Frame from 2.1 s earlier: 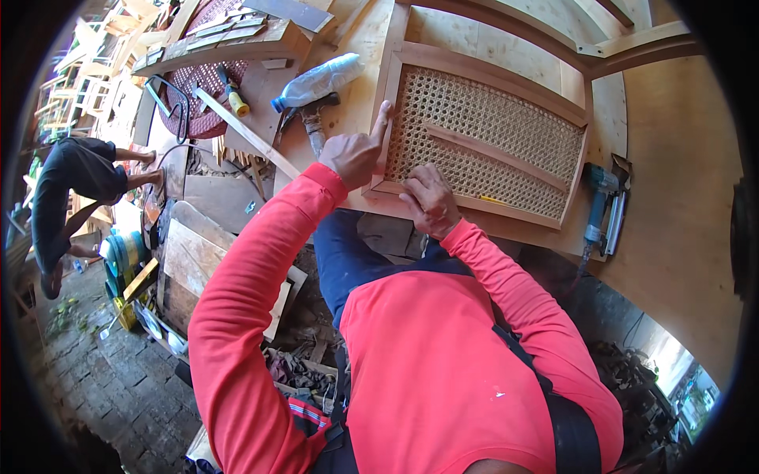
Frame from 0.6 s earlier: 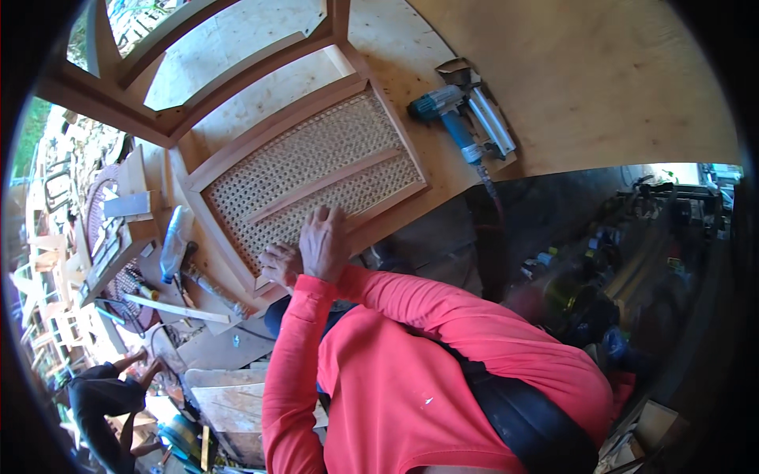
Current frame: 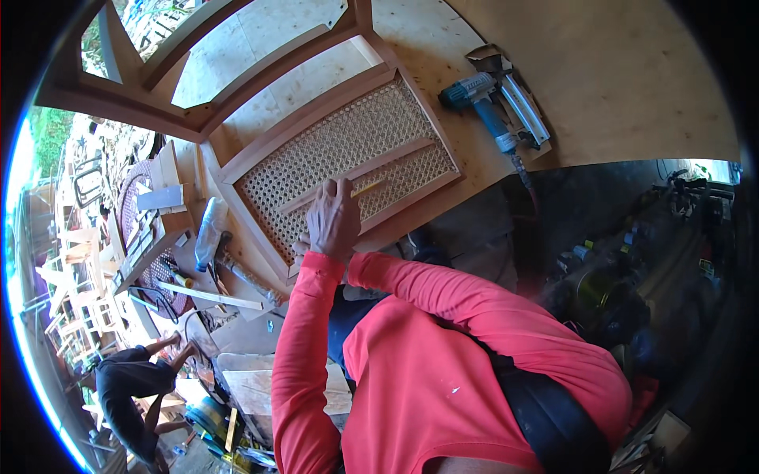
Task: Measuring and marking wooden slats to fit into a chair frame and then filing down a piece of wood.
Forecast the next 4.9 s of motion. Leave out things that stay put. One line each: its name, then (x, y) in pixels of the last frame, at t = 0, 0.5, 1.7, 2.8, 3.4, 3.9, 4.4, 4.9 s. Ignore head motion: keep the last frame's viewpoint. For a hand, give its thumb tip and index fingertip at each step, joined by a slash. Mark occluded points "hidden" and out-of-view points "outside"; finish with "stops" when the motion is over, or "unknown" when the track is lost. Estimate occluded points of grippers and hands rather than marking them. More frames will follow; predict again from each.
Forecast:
short yellow pencil: (364, 188) (369, 180) hidden hidden hidden hidden hidden (293, 179)
long thin wooden slat: (211, 296) (211, 296) (211, 296) (211, 296) (191, 291) (211, 300) (303, 177) (402, 197)
left hand: (355, 206)/(350, 195) (354, 195)/(354, 187) (287, 254)/(262, 253) (294, 247)/(279, 245) (233, 286)/(235, 301) (263, 304)/(261, 292) (261, 229)/(268, 219) (310, 162)/(318, 167)
right hand: (306, 264)/(305, 258) (304, 264)/(304, 258) (316, 262)/(314, 256) (320, 256)/(314, 248) (316, 248)/(309, 239) (262, 266)/(257, 257) (361, 204)/(355, 180) (438, 224)/(438, 198)

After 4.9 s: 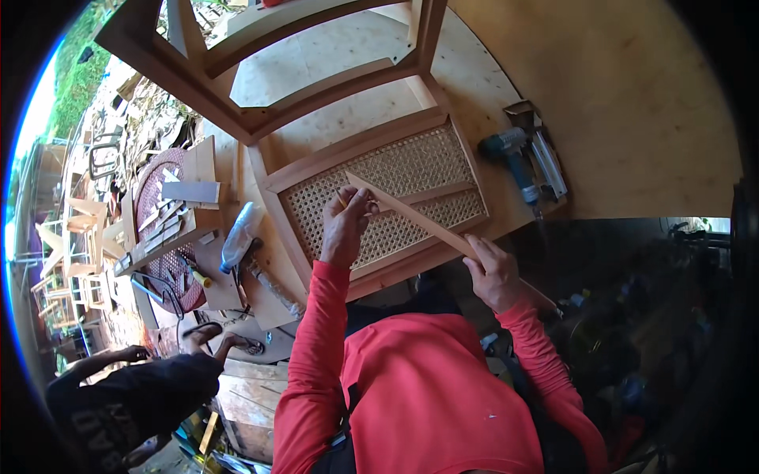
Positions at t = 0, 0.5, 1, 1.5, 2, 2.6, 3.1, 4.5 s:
short yellow pencil: (342, 200) (373, 206) (352, 187) hidden hidden hidden hidden hidden
long thin wooden slat: (441, 233) (447, 232) (449, 221) (476, 199) (493, 194) (484, 191) (476, 185) (476, 179)
shorter mitred wooden slat: (413, 199) (413, 199) (413, 199) (413, 199) (386, 195) (430, 176) stops
left hand: (362, 188)/(367, 194) (398, 197)/(399, 202) (378, 178)/(378, 184) (410, 177)/(400, 170) (378, 198)/(377, 196) (404, 137)/(406, 126) (411, 140)/(414, 129) (412, 129)/(430, 121)
right hand: (467, 261)/(471, 237) (471, 258)/(474, 234) (492, 256)/(494, 234) (509, 258)/(511, 242) (516, 265)/(521, 250) (499, 262)/(506, 246) (485, 261)/(493, 238) (482, 255)/(490, 233)

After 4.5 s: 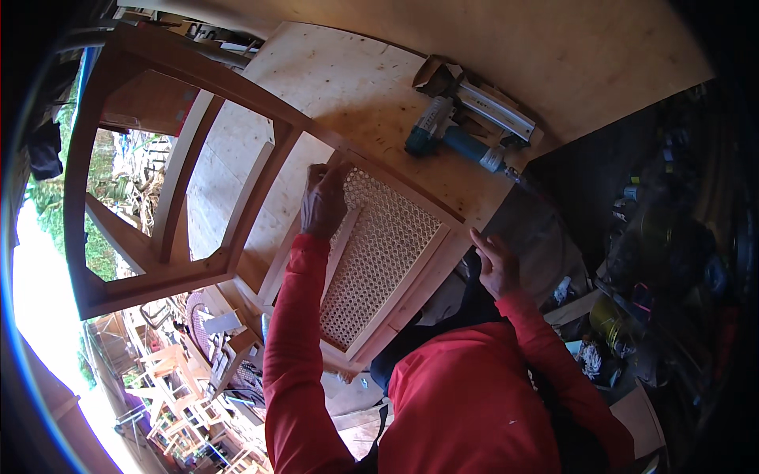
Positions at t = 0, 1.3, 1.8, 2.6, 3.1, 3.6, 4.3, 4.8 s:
long thin wooden slat: (415, 196) (419, 209) (418, 209) (417, 209) (417, 207) (435, 213) (360, 225) (363, 262)
shorter mitred wooden slat: (337, 251) (337, 251) (337, 251) (337, 251) (337, 251) (334, 251) (284, 331) (264, 347)
left hand: (336, 182)/(345, 163) (428, 214)/(435, 207) (435, 223)/(444, 213) (444, 218)/(447, 214) (444, 215)/(447, 212) (335, 262)/(332, 253) (294, 354)/(293, 347) (281, 367)/(272, 363)
right hand: (480, 250)/(472, 228) (477, 265)/(468, 232) (479, 264)/(469, 232) (481, 265)/(471, 231) (482, 264)/(470, 232) (512, 259)/(511, 240) (436, 205)/(424, 194) (388, 228)/(372, 228)

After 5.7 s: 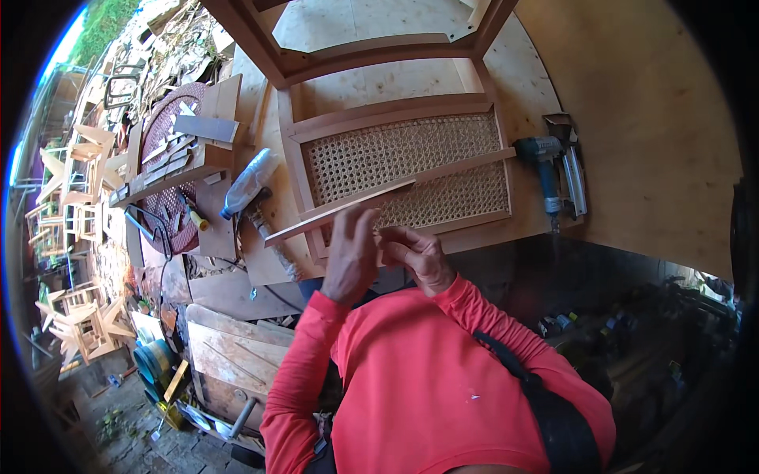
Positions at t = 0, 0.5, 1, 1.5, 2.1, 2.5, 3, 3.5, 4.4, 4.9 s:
short yellow pencil: hidden (440, 227) (426, 198) (412, 172) (409, 173) hidden hidden hidden hidden (426, 186)
long thin wooden slat: (413, 181) (413, 181) (429, 175) (428, 176) (427, 177) (412, 179) (413, 182) (414, 181) (422, 177) (422, 177)
left hand: (370, 241)/(376, 210) (409, 247)/(417, 214) (361, 209)/(376, 196) (365, 203)/(380, 191) (365, 202)/(380, 190) (365, 207)/(374, 185) (303, 226)/(307, 213) (305, 226)/(306, 210) (328, 219)/(335, 208) (326, 219)/(335, 210)
right hand: (388, 246)/(381, 233) (448, 224)/(438, 224) (447, 181)/(447, 174) (423, 181)/(420, 170) (417, 183)/(415, 169) (405, 190)/(402, 179) (407, 191)/(403, 179) (406, 190)/(402, 178) (446, 169)/(449, 162) (432, 189)/(430, 179)

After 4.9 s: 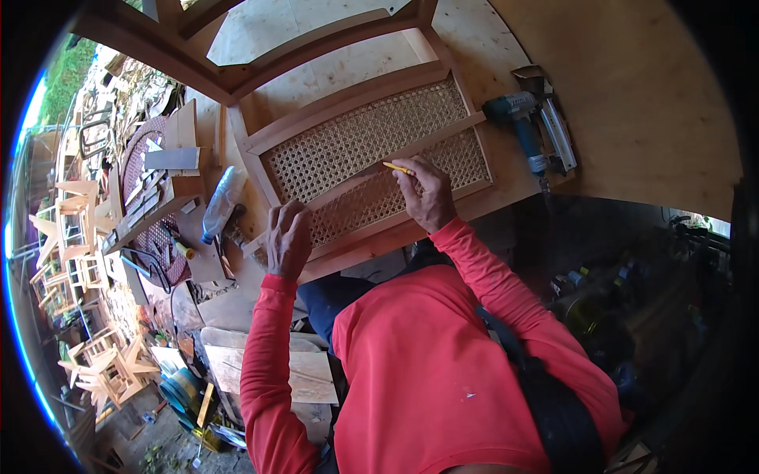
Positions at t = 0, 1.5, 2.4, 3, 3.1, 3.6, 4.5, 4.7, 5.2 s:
short yellow pencil: (398, 168) hidden (346, 227) hidden hidden hidden hidden hidden hidden
long thin wooden slat: (391, 159) (391, 159) (374, 153) (195, 216) (181, 238) (155, 209) (162, 202) (162, 200) (172, 194)
shorter mitred wooden slat: (313, 205) (302, 175) stops
metal-framed hacksaw: (147, 267) (147, 267) (147, 267) (147, 267) (143, 262) (140, 307) (70, 243) (76, 233) (108, 214)
left hand: (302, 224)/(308, 213) (382, 245)/(378, 235) (247, 304)/(238, 302) (183, 266)/(168, 257) (186, 264)/(173, 262) (177, 319)/(183, 323) (93, 289)/(93, 273) (96, 277)/(101, 261) (134, 252)/(134, 237)
right hand: (400, 172)/(396, 162) (395, 244)/(384, 231) (450, 139)/(433, 126) (244, 206)/(222, 201) (218, 227)/(198, 224) (184, 207)/(174, 199) (179, 202)/(171, 196) (179, 201)/(172, 198) (176, 197)/(179, 206)

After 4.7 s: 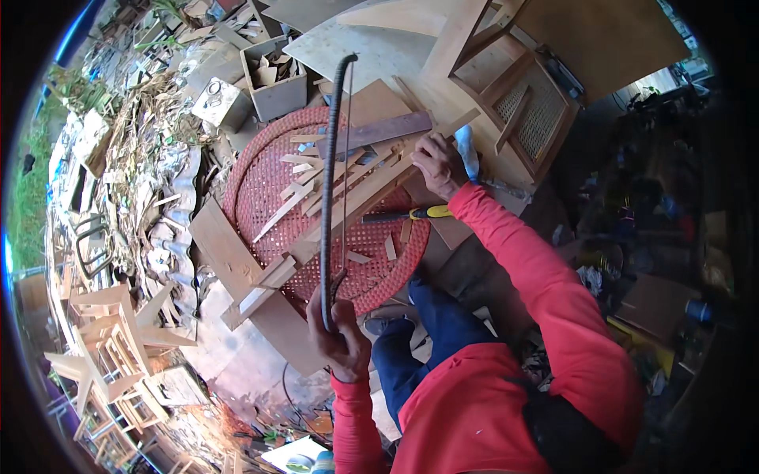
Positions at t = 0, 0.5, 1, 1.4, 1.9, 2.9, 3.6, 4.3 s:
long thin wooden slat: (394, 169) (407, 159) stops
metal-framed hacksaw: (331, 196) (386, 163) (390, 171) (386, 173) (390, 167) (398, 166) (402, 173) (397, 162)
left hand: (338, 303)/(326, 279) (377, 244)/(371, 223) (378, 246)/(371, 224) (374, 248)/(369, 227) (377, 245)/(372, 223) (388, 230)/(385, 213) (390, 242)/(388, 223) (389, 224)/(387, 216)
right hand: (418, 165)/(417, 159) (409, 164)/(412, 174) (403, 168)/(404, 174) (417, 164)/(408, 155) (410, 167)/(409, 156) (400, 159)/(405, 173) stops

